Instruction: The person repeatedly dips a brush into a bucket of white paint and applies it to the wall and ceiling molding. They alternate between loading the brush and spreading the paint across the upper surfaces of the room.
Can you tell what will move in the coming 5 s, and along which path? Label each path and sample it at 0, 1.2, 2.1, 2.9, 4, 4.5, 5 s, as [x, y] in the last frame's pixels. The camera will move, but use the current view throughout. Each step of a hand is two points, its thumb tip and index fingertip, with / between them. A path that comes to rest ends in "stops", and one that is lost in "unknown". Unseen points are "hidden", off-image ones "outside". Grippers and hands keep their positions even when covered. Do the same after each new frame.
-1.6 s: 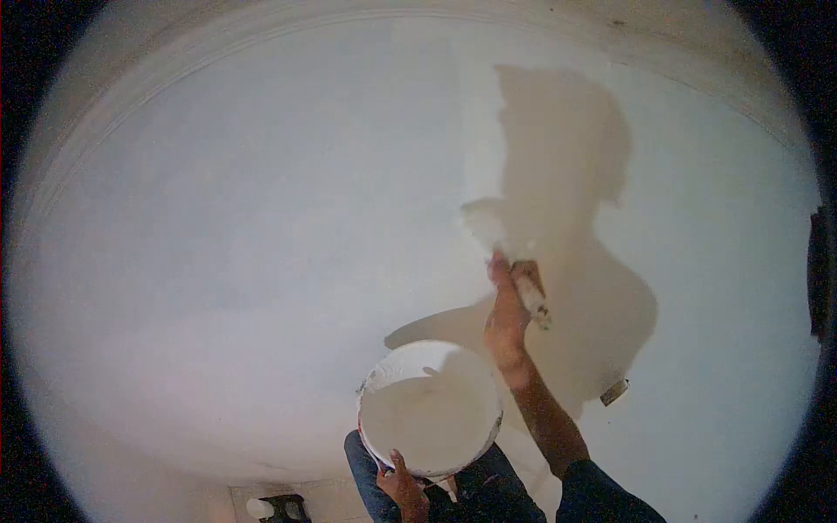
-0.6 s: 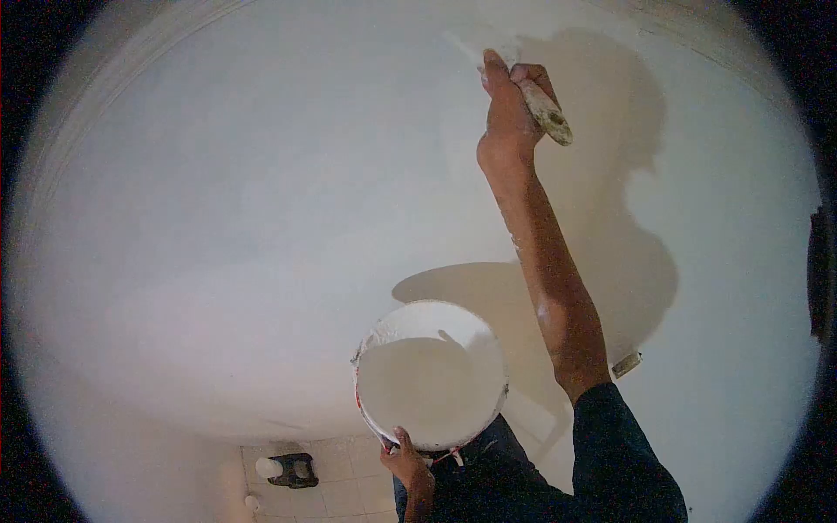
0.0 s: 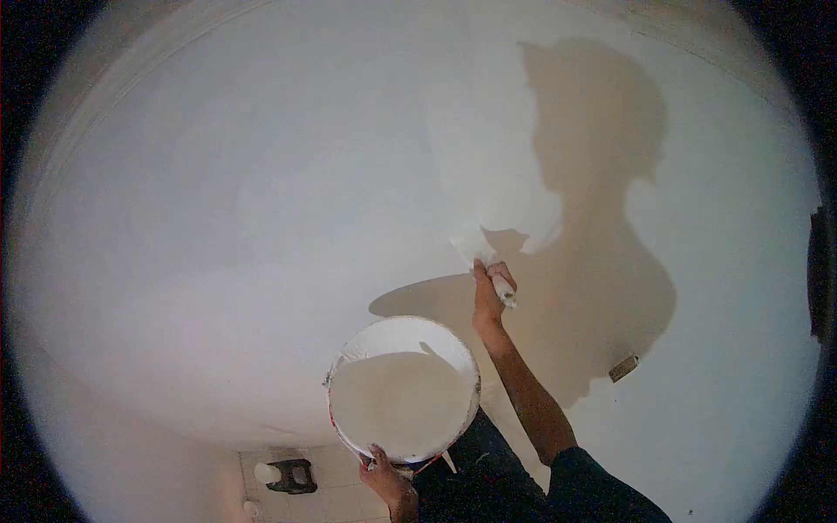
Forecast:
white paint bucket: [404, 388] [390, 389] [387, 386] [391, 387] [386, 393] [397, 388] [395, 391]
wide paintbrush: [487, 267] [471, 180] [423, 79] [464, 156] outside [481, 161] [491, 257]
left hand: [373, 444]/[371, 447] [389, 451]/[371, 448] [400, 467]/[376, 445] stops
right hand: [478, 262]/[488, 278] [451, 171]/[464, 179] [409, 65]/[414, 73] [453, 145]/[454, 160] outside [468, 151]/[466, 162] [480, 248]/[481, 258]

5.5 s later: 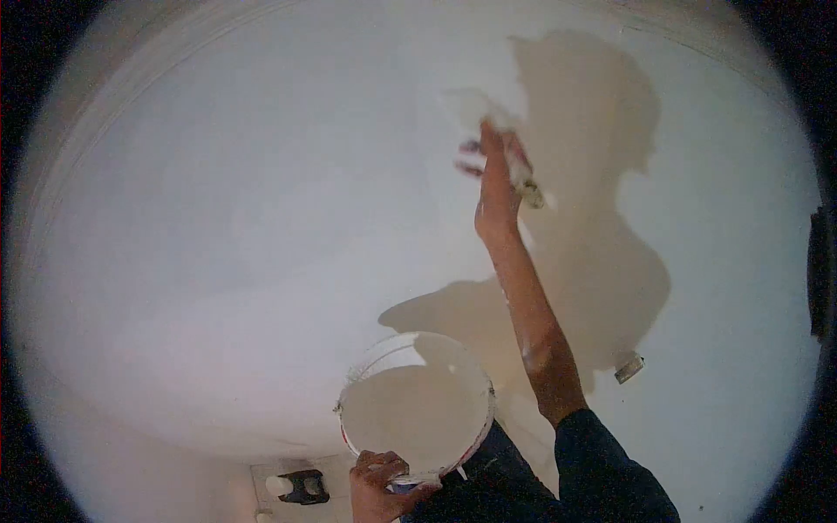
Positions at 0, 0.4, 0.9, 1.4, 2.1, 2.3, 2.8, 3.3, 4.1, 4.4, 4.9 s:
wide paintbrush: [502, 141] [490, 299] [487, 278] [502, 78] [479, 249] [483, 287] [488, 294] [523, 70] [472, 244] [481, 293] [525, 395]
left hand: [431, 487]/[406, 473] [432, 488]/[405, 473] [427, 489]/[404, 475] [433, 487]/[405, 476] [416, 486]/[404, 471] [422, 486]/[404, 471] [419, 486]/[404, 470] [426, 492]/[405, 475] [425, 492]/[404, 474] [417, 489]/[404, 473] [406, 467]/[393, 451]
right hand: [489, 133]/[484, 139] [485, 294]/[482, 302] [471, 273]/[481, 286] [462, 71]/[488, 92] [463, 260]/[475, 266] [471, 295]/[485, 301] [476, 291]/[487, 303] [482, 53]/[495, 68] [456, 257]/[471, 262] [472, 307]/[480, 310] [525, 393]/[524, 397]

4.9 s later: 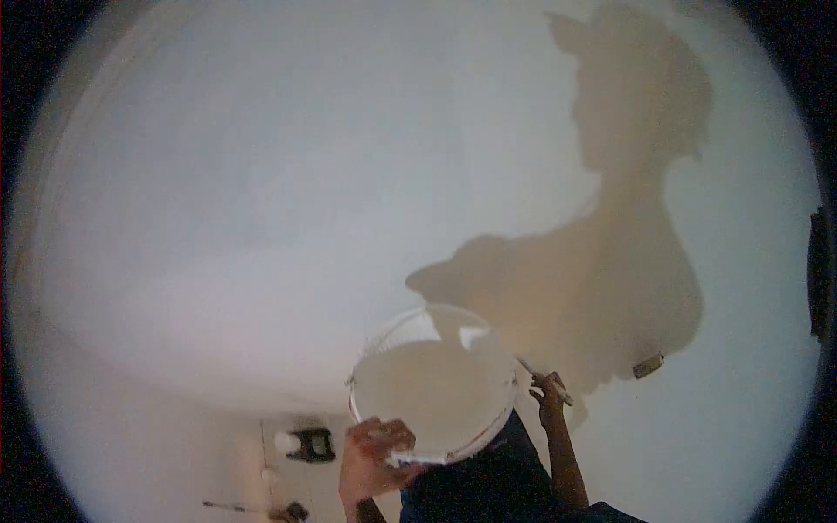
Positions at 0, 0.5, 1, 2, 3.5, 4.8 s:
white paint bucket: [434, 383] [417, 381] [430, 386] [432, 378] [426, 377] [437, 379]
wide paintbrush: [544, 379] [564, 362] [541, 365] [546, 365] [447, 351] [479, 382]
left hand: [419, 461]/[408, 446] [435, 444]/[415, 422] [449, 421]/[425, 401] [414, 280]/[423, 284] stops
right hand: [545, 378]/[543, 381] [563, 367]/[564, 371] [529, 370]/[538, 373] [529, 376]/[544, 372] [440, 363]/[445, 341] [495, 387]/[492, 366]

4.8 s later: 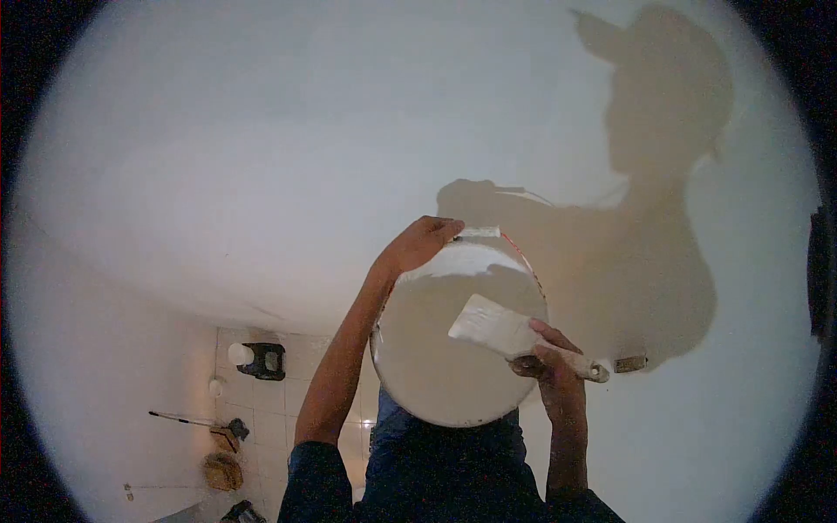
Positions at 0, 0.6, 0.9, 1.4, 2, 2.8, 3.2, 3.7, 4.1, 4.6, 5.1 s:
wide paintbrush: [521, 340] [572, 350] [565, 350] [551, 353] [556, 377] [682, 272] [597, 301] [744, 92] hidden hidden hidden
left hand: [461, 223]/[457, 228] [450, 229]/[455, 224] [452, 228]/[459, 226] [458, 229]/[456, 232] [452, 230]/[458, 225] [456, 228]/[458, 228] [450, 229]/[453, 229] [457, 230]/[455, 230] [456, 234]/[455, 230] [448, 230]/[455, 230] [447, 235]/[457, 232]
right hand: [541, 347]/[532, 325] [605, 359]/[584, 344] [600, 360]/[579, 340] [547, 371]/[562, 362] [552, 403]/[552, 386] [692, 311]/[700, 254] [627, 292]/[604, 288] [757, 98]/[742, 97] unknown

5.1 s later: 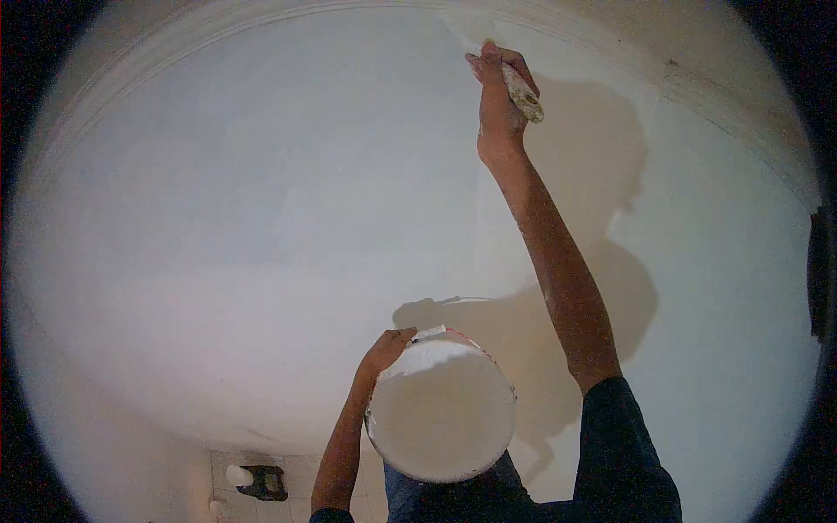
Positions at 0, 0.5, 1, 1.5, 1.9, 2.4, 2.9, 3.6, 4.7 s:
wide paintbrush: [497, 60] [533, 171] [491, 269] [488, 210] [511, 129] [517, 62] [486, 154] [506, 306] [533, 86]
right hand: [487, 48]/[482, 56] [531, 169]/[523, 167] [483, 264]/[477, 270] [481, 199]/[476, 206] [501, 109]/[497, 112] [495, 32]/[483, 41] [477, 150]/[472, 153] [500, 300]/[495, 305] [514, 64]/[505, 73]

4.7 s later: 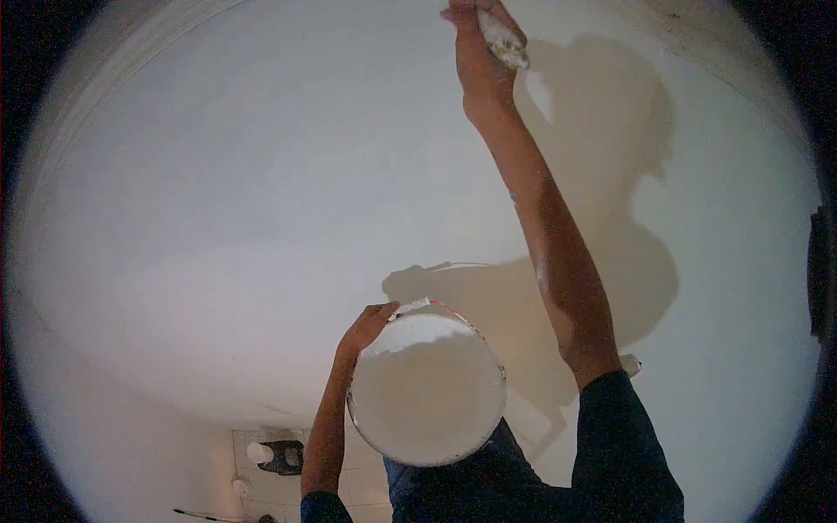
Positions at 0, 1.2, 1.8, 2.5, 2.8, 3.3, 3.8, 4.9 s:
wide paintbrush: [489, 24] [484, 200] [513, 1] [491, 21] [524, 11] [501, 208] [491, 289] [503, 1]
right hand: [460, 0]/[454, 13] [465, 191]/[466, 194] outside [467, 6]/[465, 17] outside [492, 206]/[487, 212] [482, 283]/[480, 288] outside

